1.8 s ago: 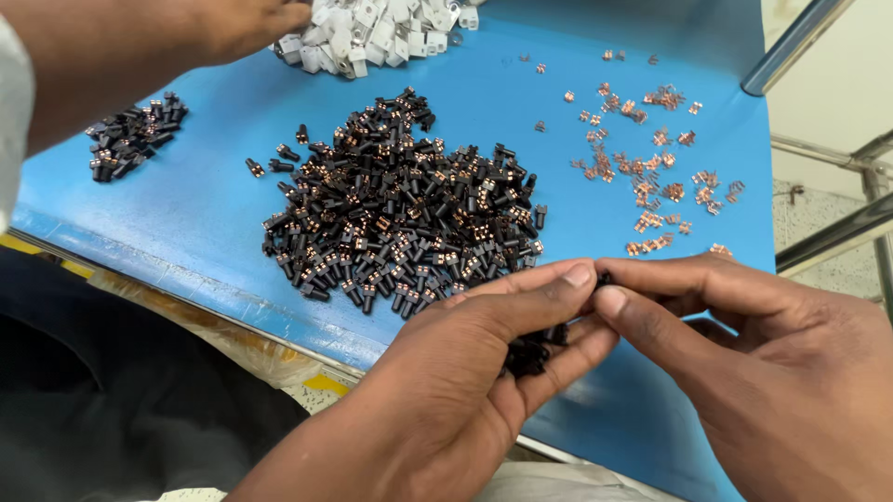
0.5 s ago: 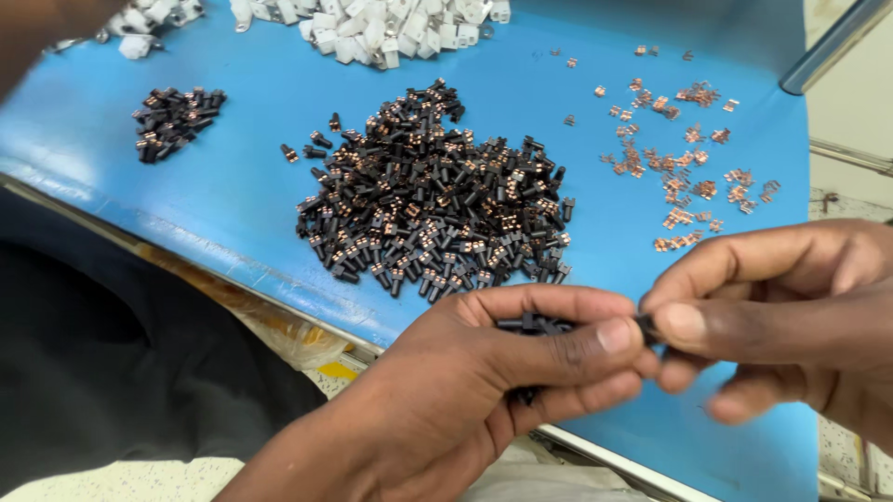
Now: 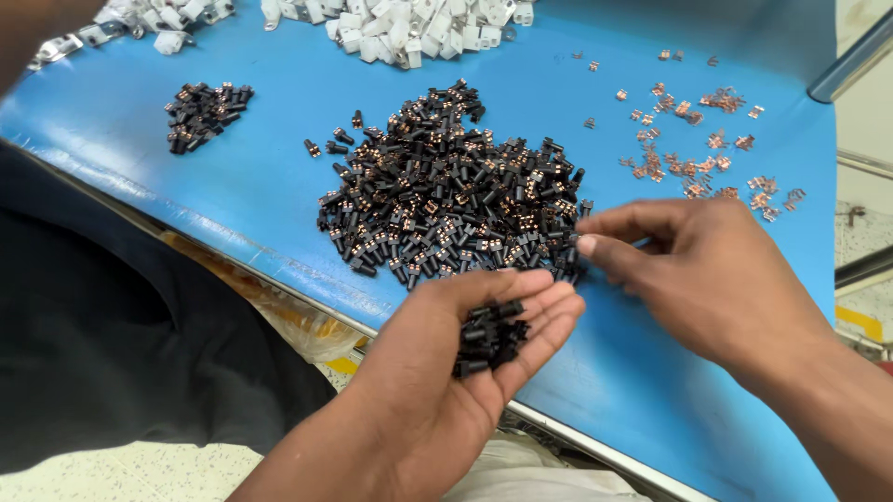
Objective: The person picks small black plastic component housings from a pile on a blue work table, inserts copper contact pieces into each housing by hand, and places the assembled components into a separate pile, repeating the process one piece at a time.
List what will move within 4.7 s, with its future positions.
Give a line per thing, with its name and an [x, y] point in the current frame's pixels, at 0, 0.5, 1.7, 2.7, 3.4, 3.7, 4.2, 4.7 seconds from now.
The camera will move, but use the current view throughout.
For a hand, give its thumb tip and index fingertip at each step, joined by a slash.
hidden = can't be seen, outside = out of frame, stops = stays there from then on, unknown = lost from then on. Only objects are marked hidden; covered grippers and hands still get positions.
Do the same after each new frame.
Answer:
handful of black plastic housings: [488, 339] [529, 363] [549, 338] [565, 319] [500, 351] [498, 320] [529, 361] [526, 345]
black plastic housing: hidden [566, 335] hidden [660, 277] [575, 298] [568, 236] hidden hidden
black plastic housing: hidden hidden hidden hidden hidden [528, 276] [603, 314] [599, 296]
copper contact piece: hidden hidden [696, 290] [670, 282] hidden hidden hidden hidden
left hand: [516, 282]/[544, 292] [543, 306]/[584, 308] [602, 297]/[617, 285] [635, 275]/[649, 273] [555, 284]/[567, 295] [511, 264]/[549, 272] [579, 294]/[598, 308] [578, 273]/[592, 292]
right hand: [598, 254]/[599, 244] [587, 345]/[581, 332] [740, 290]/[708, 292] [725, 271]/[677, 285] [607, 296]/[599, 286] [581, 247]/[573, 223] [644, 321]/[645, 294] [784, 283]/[766, 240]

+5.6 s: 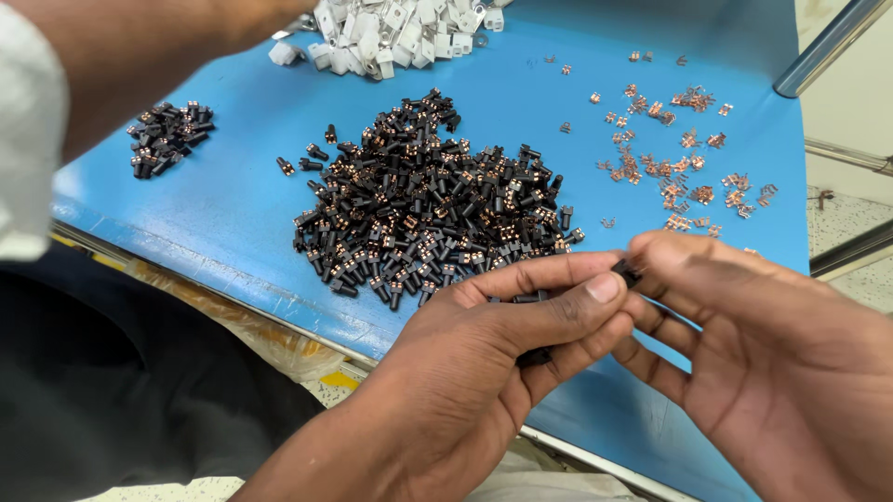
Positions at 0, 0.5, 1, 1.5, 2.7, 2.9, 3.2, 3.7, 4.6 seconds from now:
handful of black plastic housings: [533, 351] [517, 360] [491, 386] [491, 365] [586, 359] [625, 381] [640, 448] [628, 457] [508, 397]
black plastic housing: [627, 273] [609, 280] [571, 302] hidden hidden hidden hidden hidden hidden
black plastic housing: hidden hidden hidden hidden [650, 263] [700, 265] [695, 301] [668, 311] [570, 297]
copper contact piece: [635, 261] [620, 277] hidden hidden hidden hidden hidden hidden hidden
copper contact piece: hidden hidden hidden hidden [673, 270] [702, 261] [695, 286] [651, 285] hidden
left hand: [592, 284]/[617, 279] [575, 291]/[599, 282] [533, 319]/[549, 326] [503, 282]/[541, 303] [615, 227]/[634, 262] [657, 237]/[685, 276] [690, 292]/[720, 330] [664, 306]/[692, 338] [535, 286]/[563, 313]
right hand: [695, 260]/[654, 265] [659, 260]/[610, 276] [599, 299]/[598, 299] [610, 221]/[640, 223] [740, 265]/[690, 254] [752, 259]/[698, 249] [728, 278]/[707, 279] [706, 304]/[665, 274] [595, 288]/[575, 277]

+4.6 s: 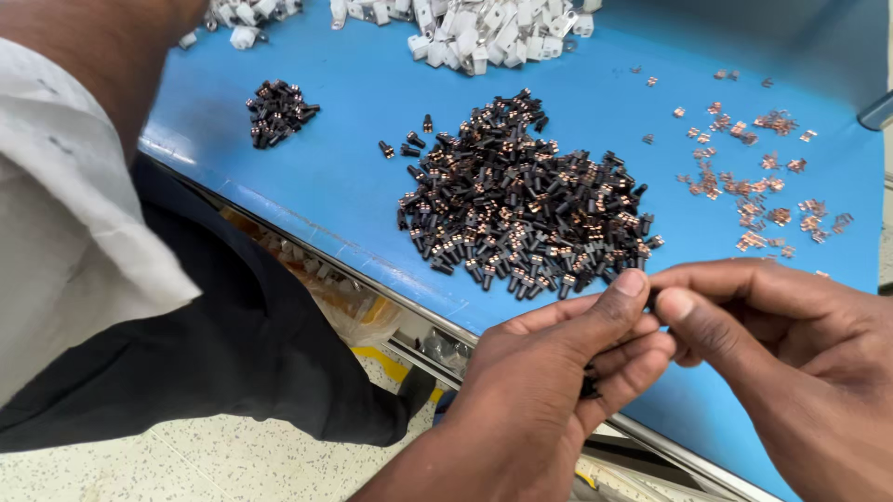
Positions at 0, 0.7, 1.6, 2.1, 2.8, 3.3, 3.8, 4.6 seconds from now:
handful of black plastic housings: [589, 381] [644, 363] [627, 375] [677, 347] [629, 372] [564, 343] [605, 354] [611, 360]
black plastic housing: hidden [657, 330] [704, 303] [769, 276] [704, 292] [607, 257] hidden hidden
black plastic housing: hidden hidden hidden hidden hidden hidden [615, 320] [672, 289]
copper contact piece: hidden hidden [712, 273] [783, 260] [709, 285] hidden hidden hidden
left hand: [627, 285]/[645, 312] [638, 304]/[671, 299] [676, 312]/[679, 309] [747, 288]/[755, 276] [685, 302]/[689, 291] [583, 278]/[606, 282] [607, 296]/[645, 297] [636, 286]/[651, 296]
right hand: [674, 293]/[651, 281] [691, 331]/[673, 296] [714, 291]/[735, 290] [838, 256]/[782, 248] [745, 288]/[704, 262] [623, 244]/[614, 242] [641, 329]/[627, 306] [732, 249]/[719, 243]

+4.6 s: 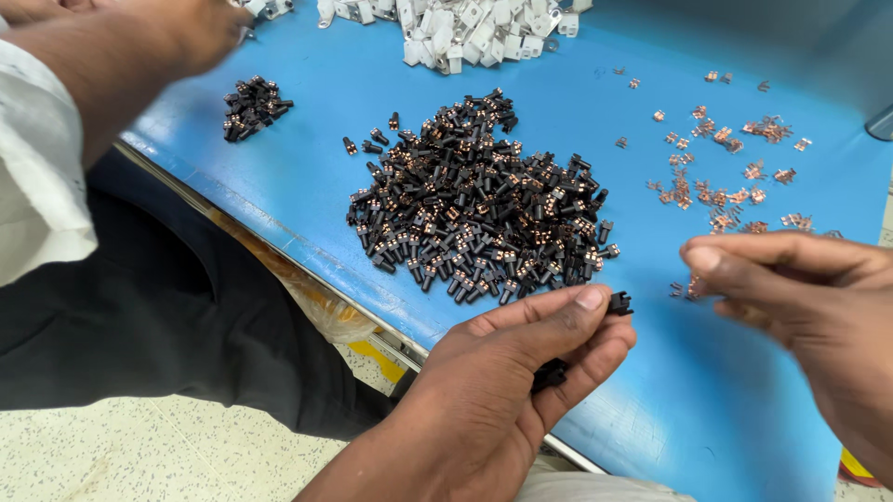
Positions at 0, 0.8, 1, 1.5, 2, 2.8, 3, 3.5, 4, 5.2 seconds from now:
handful of black plastic housings: [550, 374] [578, 372] [566, 372] [507, 355] [572, 350] [565, 363] [568, 363] [568, 321] [562, 328] [536, 362]
black plastic housing: [619, 303] [664, 281] [653, 287] [568, 258] hidden hidden hidden hidden hidden hidden
black plastic housing: hidden hidden hidden hidden [593, 322] [630, 298] [638, 296] [665, 294] [676, 313] hidden
copper contact piece: hidden hidden hidden hidden hidden hidden hidden [681, 288] [689, 309] hidden
left hand: [580, 297]/[600, 309] [626, 274]/[660, 298] [601, 279]/[632, 299] [503, 291]/[549, 307] [585, 286]/[630, 301] [599, 295]/[618, 311] [607, 300]/[627, 308] [643, 304]/[657, 299] [647, 319]/[665, 313] [550, 300]/[590, 309]
right hand: [708, 264]/[699, 258] [706, 292]/[717, 244] [663, 303]/[653, 246] [593, 274]/[586, 257] [628, 343]/[621, 311] [674, 298]/[686, 282] [680, 297]/[689, 291] [721, 273]/[683, 285] [718, 286]/[673, 301] [752, 346]/[727, 312]

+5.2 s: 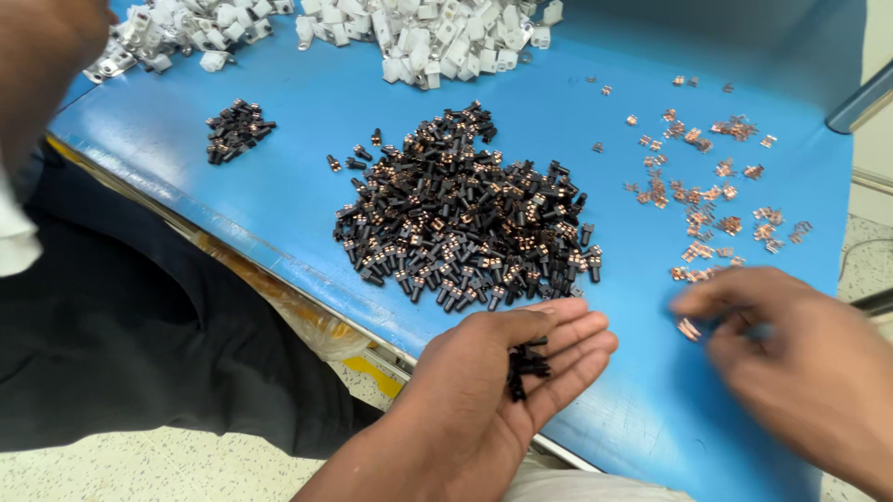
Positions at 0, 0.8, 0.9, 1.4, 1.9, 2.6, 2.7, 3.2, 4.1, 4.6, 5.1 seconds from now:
handful of black plastic housings: [526, 367] [530, 390] [528, 396] [541, 441] [526, 422] [495, 398] [518, 402] [535, 401] [568, 399] [549, 416] [558, 400]
black plastic housing: hidden hidden hidden hidden hidden hidden hidden hidden hidden [610, 333] [628, 291]
tangled copper contacts: [688, 329] [663, 349] [701, 459] stops
copper contact piece: hidden hidden hidden hidden [663, 263] [663, 263] [658, 285] [678, 341] [678, 341] [668, 334] [641, 300]
left hand: [536, 304]/[576, 311] [545, 329]/[585, 325] [539, 335]/[579, 328] [543, 372]/[573, 354] [543, 371]/[569, 340] [512, 329]/[549, 340] [532, 334]/[570, 340] [528, 344]/[567, 338] [606, 300]/[615, 331] [586, 319]/[607, 326] [595, 289]/[628, 288]
right hand: [736, 338]/[710, 307] [692, 342]/[694, 299] [698, 327]/[694, 276] [679, 316]/[668, 280] [676, 331]/[676, 301] [737, 306]/[700, 271] [723, 302]/[690, 275] [704, 306]/[699, 278] [723, 315]/[723, 294] [676, 324]/[681, 319] [674, 265]/[633, 280]

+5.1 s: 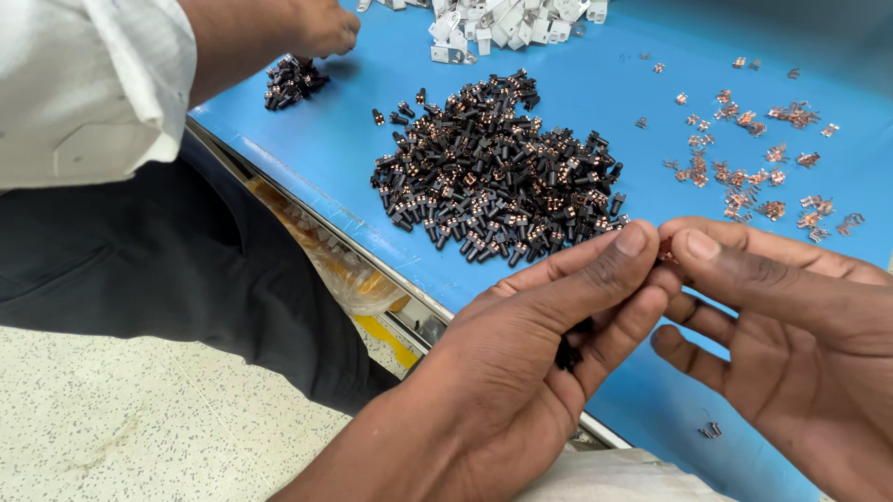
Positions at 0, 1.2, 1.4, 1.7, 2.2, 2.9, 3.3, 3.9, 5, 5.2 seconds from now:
handful of black plastic housings: [569, 349] [516, 342] [528, 353] [530, 361] [495, 348] [548, 316] [565, 370] [551, 343] [542, 353] [536, 363]
black plastic housing: [656, 255] [596, 258] [598, 266] [601, 249] [604, 227] hidden hidden hidden hidden hidden
black plastic housing: hidden hidden hidden hidden hidden [566, 309] [632, 303] [632, 269] [616, 271] [600, 287]
copper contact piece: [667, 248] [582, 253] hidden hidden hidden hidden hidden hidden hidden hidden
copper contact piece: hidden hidden hidden hidden hidden hidden hidden [675, 262] [626, 276] hidden
left hand: [621, 240]/[656, 246] [560, 246]/[588, 258] [568, 253]/[593, 268] [568, 263]/[588, 285] [495, 262]/[532, 280] [551, 250]/[603, 259] [608, 279]/[636, 306] [598, 263]/[622, 273] [590, 282]/[613, 282] [568, 280]/[591, 292]
right hand: [709, 237]/[664, 252] [632, 238]/[608, 255] [631, 245]/[612, 259] [600, 264]/[601, 268] [594, 242]/[619, 210] [623, 281]/[627, 250] [657, 308]/[656, 284] [681, 264]/[685, 265] [642, 270]/[620, 250] [629, 272]/[626, 269]

